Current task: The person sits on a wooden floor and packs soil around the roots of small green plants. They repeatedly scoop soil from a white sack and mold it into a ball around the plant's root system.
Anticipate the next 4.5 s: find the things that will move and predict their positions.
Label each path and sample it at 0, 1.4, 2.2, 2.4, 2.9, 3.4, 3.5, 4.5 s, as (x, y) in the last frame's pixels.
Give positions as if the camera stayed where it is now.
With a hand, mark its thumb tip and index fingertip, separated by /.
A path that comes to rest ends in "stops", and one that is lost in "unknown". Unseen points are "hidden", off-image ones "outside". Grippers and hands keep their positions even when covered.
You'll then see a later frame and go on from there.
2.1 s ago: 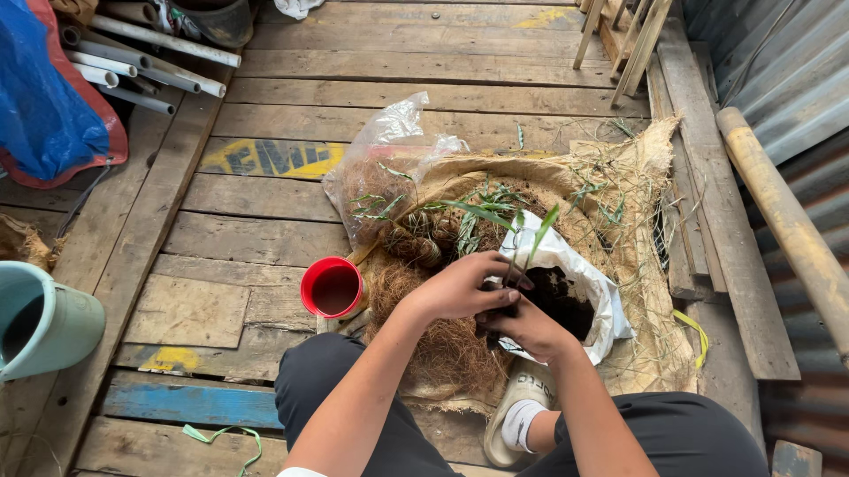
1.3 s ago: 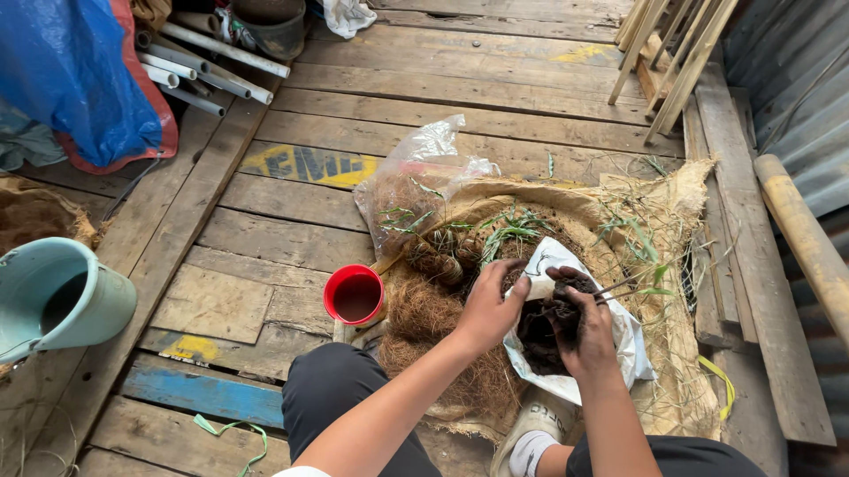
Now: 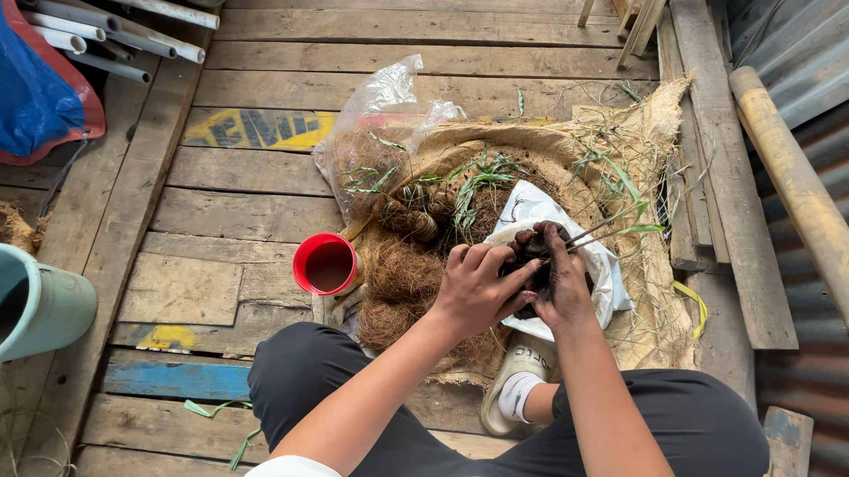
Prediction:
green seedling with soil root ball: (541, 257) (571, 253) (546, 265) (514, 260) (513, 269) (474, 254) (470, 252) (445, 246)
left hand: (531, 293)/(537, 263) (525, 294)/(526, 264) (499, 251)/(502, 237) (489, 247)/(518, 247) (500, 260)/(505, 259) (452, 228)/(470, 248) (447, 225)/(466, 246) (427, 237)/(445, 235)
right hand: (553, 231)/(540, 231) (582, 223)/(566, 207) (565, 247)/(540, 258) (533, 249)/(521, 219) (559, 248)/(558, 207) (592, 249)/(569, 249) (569, 256)/(559, 261) (544, 260)/(560, 262)

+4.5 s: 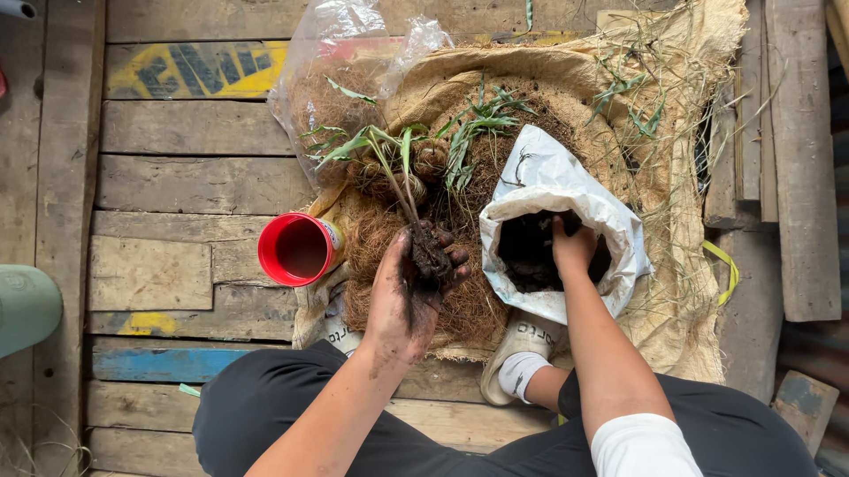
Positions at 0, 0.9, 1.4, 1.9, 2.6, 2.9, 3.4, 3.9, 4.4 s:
green seedling with soil root ball: (424, 246) (420, 243) (425, 238) (426, 237) (426, 234) (427, 237) (425, 230) (448, 220) (526, 232)
left hand: (400, 237)/(424, 230) (397, 223)/(419, 218) (398, 220)/(424, 215) (396, 216)/(423, 210) (397, 213)/(424, 212) (399, 214)/(426, 213) (399, 213)/(418, 205) (422, 207)/(447, 196) (500, 210)/(526, 202)
right hand: (553, 217)/(573, 216) (609, 220)/(590, 227) (603, 211)/(571, 222) (575, 223)/(573, 219) (606, 207)/(574, 223) (615, 211)/(596, 217) (582, 193)/(571, 193) (585, 189)/(580, 177) (552, 221)/(547, 205)

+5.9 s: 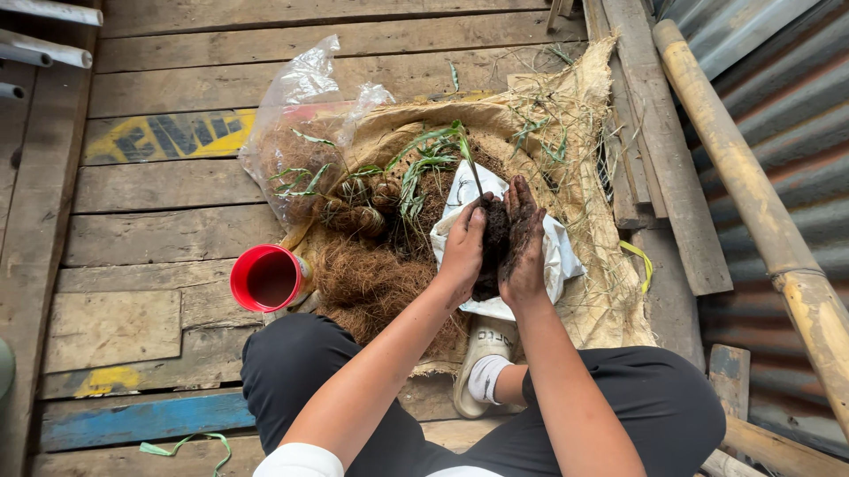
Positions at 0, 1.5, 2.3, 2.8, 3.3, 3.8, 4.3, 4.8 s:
green seedling with soil root ball: (492, 225) (510, 227) (504, 227) (494, 226) (523, 222) (529, 212) (499, 208) (481, 214)
left hand: (480, 209)/(493, 200) (498, 211)/(502, 189) (496, 221)/(489, 181) (467, 193)/(450, 168) (474, 202)/(483, 188) (485, 204)/(486, 200) (485, 208)/(489, 185) (463, 195)/(477, 194)
right hand: (542, 209)/(519, 180) (534, 227)/(499, 212) (522, 219)/(497, 210) (515, 223)/(489, 196) (554, 201)/(525, 205) (563, 199)/(530, 193) (493, 210)/(502, 194) (483, 226)/(488, 188)

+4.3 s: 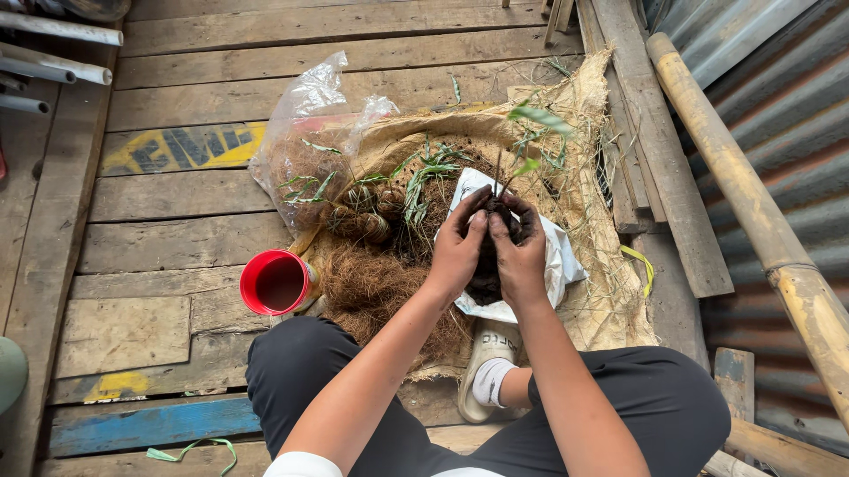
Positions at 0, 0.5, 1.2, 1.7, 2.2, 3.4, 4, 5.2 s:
green seedling with soil root ball: (497, 216) (481, 221) (465, 232) (439, 231) (414, 245) (374, 245) (363, 264) (362, 288)
left hand: (484, 215)/(489, 194) (464, 204)/(477, 203) (447, 211)/(473, 205) (440, 213)/(441, 211) (412, 226)/(419, 224) (375, 234)/(383, 230) (350, 239)/(368, 233) (351, 264)/(366, 263)
right hand: (492, 218)/(501, 203) (482, 231)/(486, 196) (467, 238)/(473, 223) (486, 268)/(498, 264) (494, 260)/(519, 241) (474, 272)/(492, 251) (501, 250)/(501, 259) (489, 255)/(502, 244)

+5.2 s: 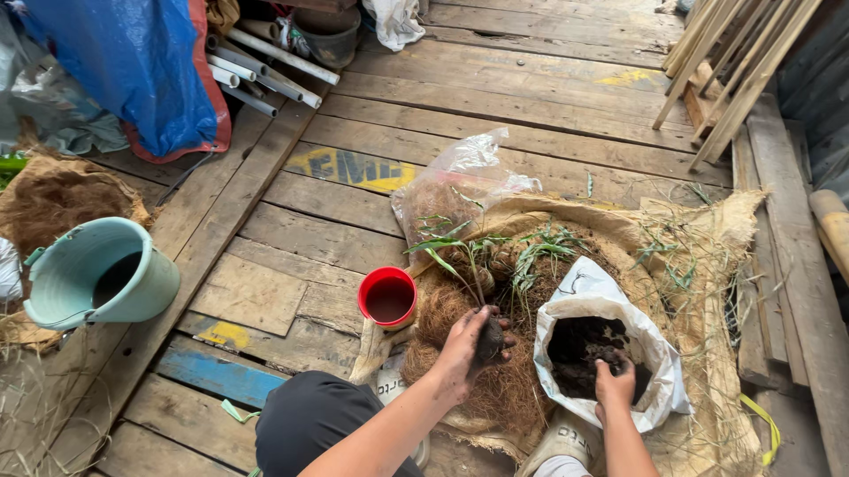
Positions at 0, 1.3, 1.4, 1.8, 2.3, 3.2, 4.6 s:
green seedling with soil root ball: (486, 334) (484, 330) (483, 330) (491, 330) (503, 314) (559, 298) (550, 298)
left hand: (484, 309)/(494, 314) (479, 307)/(492, 309) (477, 306)/(491, 310) (484, 305)/(499, 310) (482, 289)/(514, 294) (541, 276)/(549, 274) (529, 276)/(552, 274)
right hand: (597, 350)/(612, 343) (604, 343)/(602, 340) (607, 342)/(601, 339) (596, 337)/(594, 333) (613, 311)/(612, 304) (614, 294)/(615, 283) (574, 323)/(577, 303)

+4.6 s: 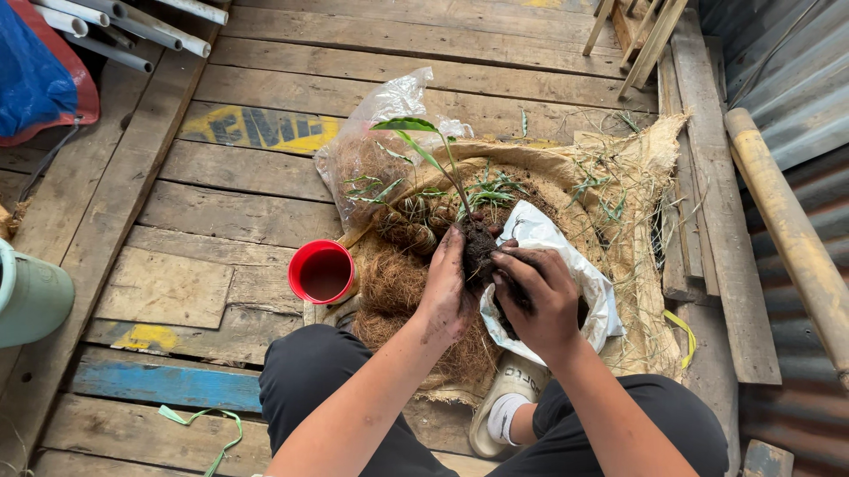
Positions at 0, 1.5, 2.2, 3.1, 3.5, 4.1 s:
green seedling with soil root ball: (476, 249) (567, 253) (574, 235) (594, 234) (583, 236) (575, 231)
left hand: (452, 228)/(477, 223) (577, 245)/(573, 240) (574, 221)/(569, 216) (600, 244)/(593, 214) (591, 246)/(582, 215) (554, 257)/(555, 209)
right hand: (499, 275)/(499, 254) (593, 274)/(598, 251) (603, 283)/(605, 248) (620, 266)/(620, 245) (604, 256)/(608, 245) (583, 243)/(594, 217)

